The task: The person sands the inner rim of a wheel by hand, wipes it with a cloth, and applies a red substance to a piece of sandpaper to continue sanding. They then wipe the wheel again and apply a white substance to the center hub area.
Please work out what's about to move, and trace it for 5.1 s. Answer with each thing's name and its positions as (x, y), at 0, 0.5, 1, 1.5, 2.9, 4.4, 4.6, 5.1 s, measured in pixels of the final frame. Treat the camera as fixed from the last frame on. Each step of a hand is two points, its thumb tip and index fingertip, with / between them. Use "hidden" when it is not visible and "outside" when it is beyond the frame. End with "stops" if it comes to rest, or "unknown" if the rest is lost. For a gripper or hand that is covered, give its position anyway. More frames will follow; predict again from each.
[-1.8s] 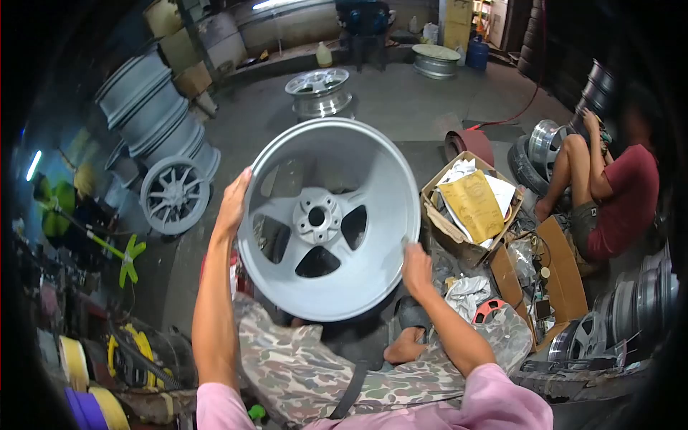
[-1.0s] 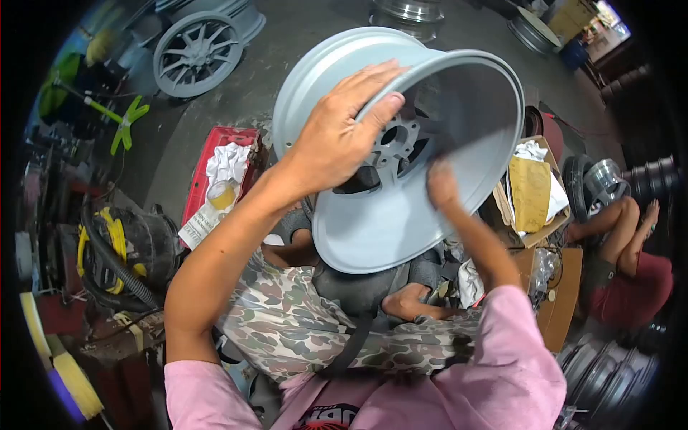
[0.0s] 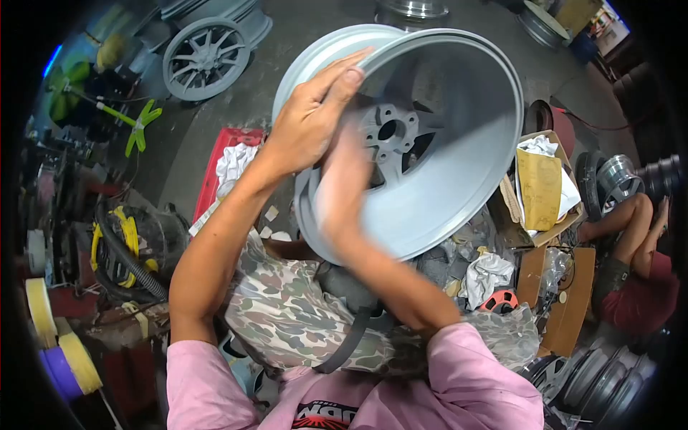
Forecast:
gray five-spoke wheel: (400, 142) (394, 147) (382, 145) (391, 146) (379, 133) (389, 130) (375, 131) (379, 138)
worn gray sandpaper piece: (421, 175) (441, 157) hidden hidden (445, 185) (365, 87) (396, 235) (399, 254)
left hand: (357, 73)/(367, 56) (345, 114)/(364, 59) (280, 118)/(279, 126) (301, 64)/(294, 81) (370, 40)/(367, 21) (360, 14)/(371, 24) outside/(357, 18) (351, 21)/(352, 21)
right hand: (339, 134)/(322, 123) (427, 184)/(437, 162) (450, 218)/(455, 188) (414, 154)/(363, 123) (431, 212)/(443, 182) (348, 88)/(341, 77) (396, 249)/(385, 241) (411, 274)/(397, 260)

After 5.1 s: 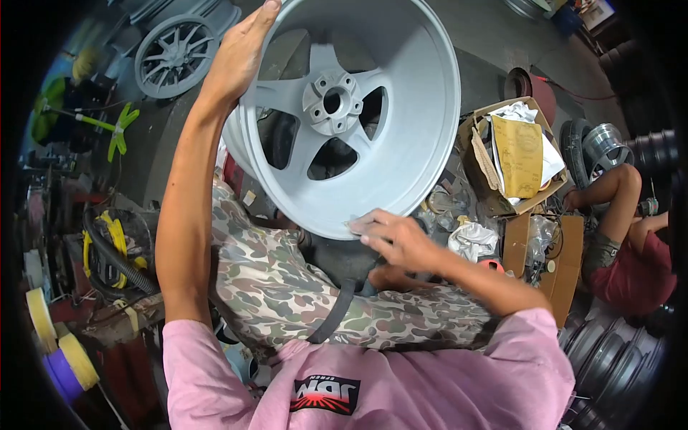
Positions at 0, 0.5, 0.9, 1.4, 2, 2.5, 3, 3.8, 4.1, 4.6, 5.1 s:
gray five-spoke wheel: (344, 113) (337, 109) (340, 111) (352, 108) (343, 135) (356, 120) (353, 91) (347, 97) stops
worn gray sandpaper piece: (359, 225) (372, 226) (420, 203) (393, 214) (356, 228) (372, 229) hidden hidden hidden hidden (514, 202)
left hand: (275, 6)/(286, 4) (282, 15)/(282, 3) (232, 32)/(226, 42) (267, 6)/(249, 23) (250, 47)/(247, 61) (225, 56)/(231, 77) (195, 18)/(209, 20) (257, 252)/(261, 252) (246, 217)/(241, 213) (249, 217)/(246, 211) (188, 231)/(213, 209)
right hand: (373, 244)/(358, 232) (377, 233)/(368, 225) (418, 226)/(428, 199) (377, 250)/(375, 225) (352, 261)/(357, 226) (373, 250)/(369, 226) (449, 179)/(449, 173) (472, 189)/(473, 191) (493, 204)/(492, 207) (480, 199)/(487, 208) (508, 198)/(505, 198)

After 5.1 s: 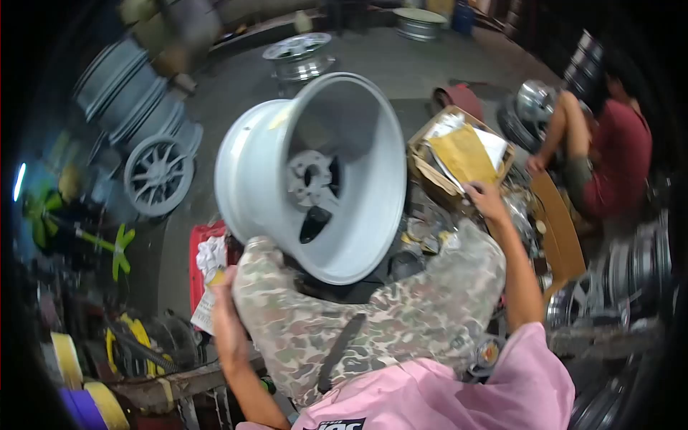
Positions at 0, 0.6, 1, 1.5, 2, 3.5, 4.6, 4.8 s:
dark square sanding pad: hidden hidden (468, 306) (524, 251) (528, 234) (510, 228) (503, 224) (485, 195)
left hand: (217, 285)/(233, 269) (347, 290)/(343, 270) (384, 294)/(394, 269) (386, 276)/(377, 266) (399, 249)/(397, 238) (506, 224)/(502, 221) (497, 212)/(492, 217) (470, 188)/(468, 186)
right hand: (463, 187)/(463, 190) (429, 348)/(430, 344) (465, 308)/(465, 307) (523, 245)/(524, 242) (526, 228)/(528, 230) (511, 236)/(511, 232) (510, 229)/(503, 225) (492, 193)/(480, 180)

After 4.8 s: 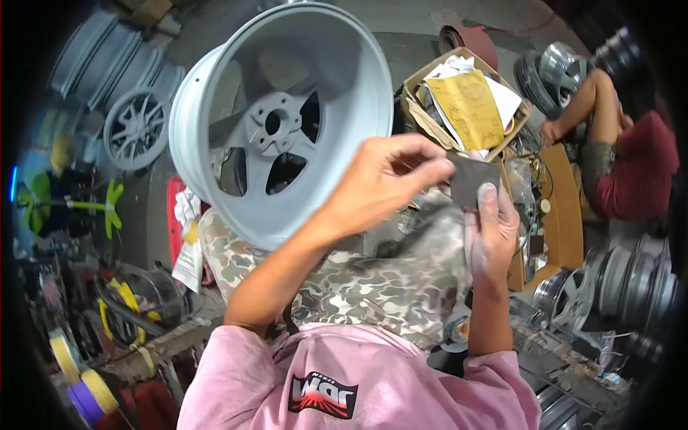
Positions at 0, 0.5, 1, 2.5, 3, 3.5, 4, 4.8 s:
gray five-spoke wheel: (282, 124) (287, 141) (289, 142) (292, 154) (294, 145) (296, 145) (303, 146) (264, 128)
worn gray sandpaper piece: hidden hidden hidden hidden (404, 214) (413, 205) (351, 216) (358, 216)
dark square sanding pad: (474, 183) (343, 215) (315, 235) (412, 214) hidden hidden hidden hidden
left hand: (451, 172)/(450, 165) (235, 59)/(235, 47) (223, 66)/(227, 51) (231, 60)/(239, 43) (224, 62)/(219, 48) (232, 73)/(231, 61) (236, 77)/(235, 71) (222, 72)/(231, 61)
right hand: (485, 182)/(471, 157) (345, 227)/(342, 214) (323, 250)/(310, 234) (407, 230)/(411, 214) (403, 223)/(406, 215) (409, 207)/(411, 201) (337, 216)/(347, 219) (342, 218)/(351, 220)

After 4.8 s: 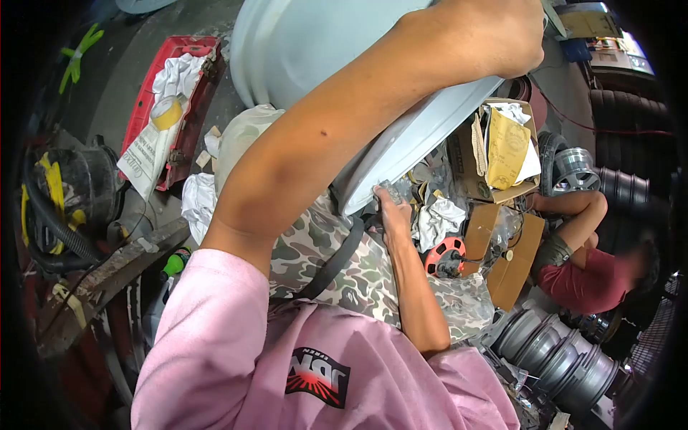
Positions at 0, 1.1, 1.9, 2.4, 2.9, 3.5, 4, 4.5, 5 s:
gray five-spoke wheel: (360, 48) (409, 92) (431, 98) (424, 95) (450, 110) (440, 94) (461, 120) (463, 120) (441, 111)
worn gray sandpaper piece: (391, 192) (387, 194) (377, 199) (373, 201) (375, 199) (399, 193) (375, 199) (382, 194) (371, 196)
left hand: (523, 28)/(523, 24) (516, 34)/(520, 29) (536, 27)/(525, 21) (536, 28)/(533, 21) (566, 54)/(559, 32) (542, 44)/(536, 32) (553, 56)/(550, 42) (549, 53)/(545, 36) (527, 18)/(529, 21)
right hand: (377, 186)/(379, 191) (374, 186)/(372, 195) (371, 187)/(366, 189) (359, 199)/(356, 201) (368, 196)/(359, 197) (402, 202)/(401, 189) (376, 214)/(375, 204) (382, 205)/(381, 196) (375, 206)/(374, 198)

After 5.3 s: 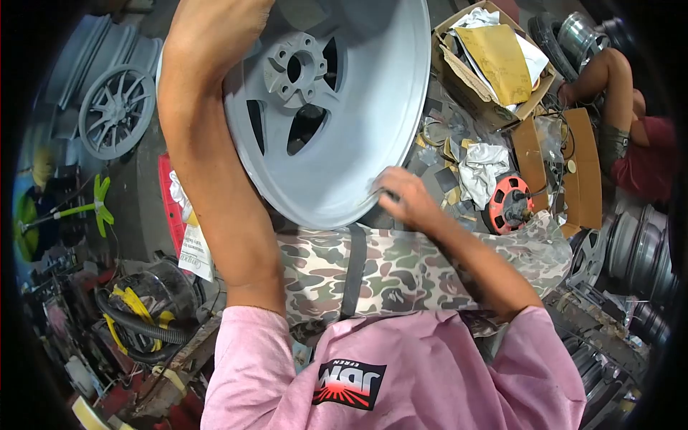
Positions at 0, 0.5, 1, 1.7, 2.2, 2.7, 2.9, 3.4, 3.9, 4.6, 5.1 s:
gray five-spoke wheel: (312, 91) (303, 90) (306, 90) (304, 97) (304, 94) (298, 92) (303, 91) (308, 83) (288, 68) (301, 79) (302, 83)
worn gray sandpaper piece: (375, 190) (362, 201) (372, 194) (375, 190) (361, 200) (377, 189) (374, 193) (352, 207) (413, 171) (375, 182) (366, 193)
right hand: (384, 196)/(377, 188) (368, 209)/(363, 202) (376, 204)/(372, 195) (382, 192)/(377, 185) (367, 209)/(360, 201) (380, 201)/(373, 195) (380, 200)/(372, 196) (360, 222)/(351, 216) (421, 191)/(419, 179) (381, 213)/(382, 202) (371, 224)/(374, 213)

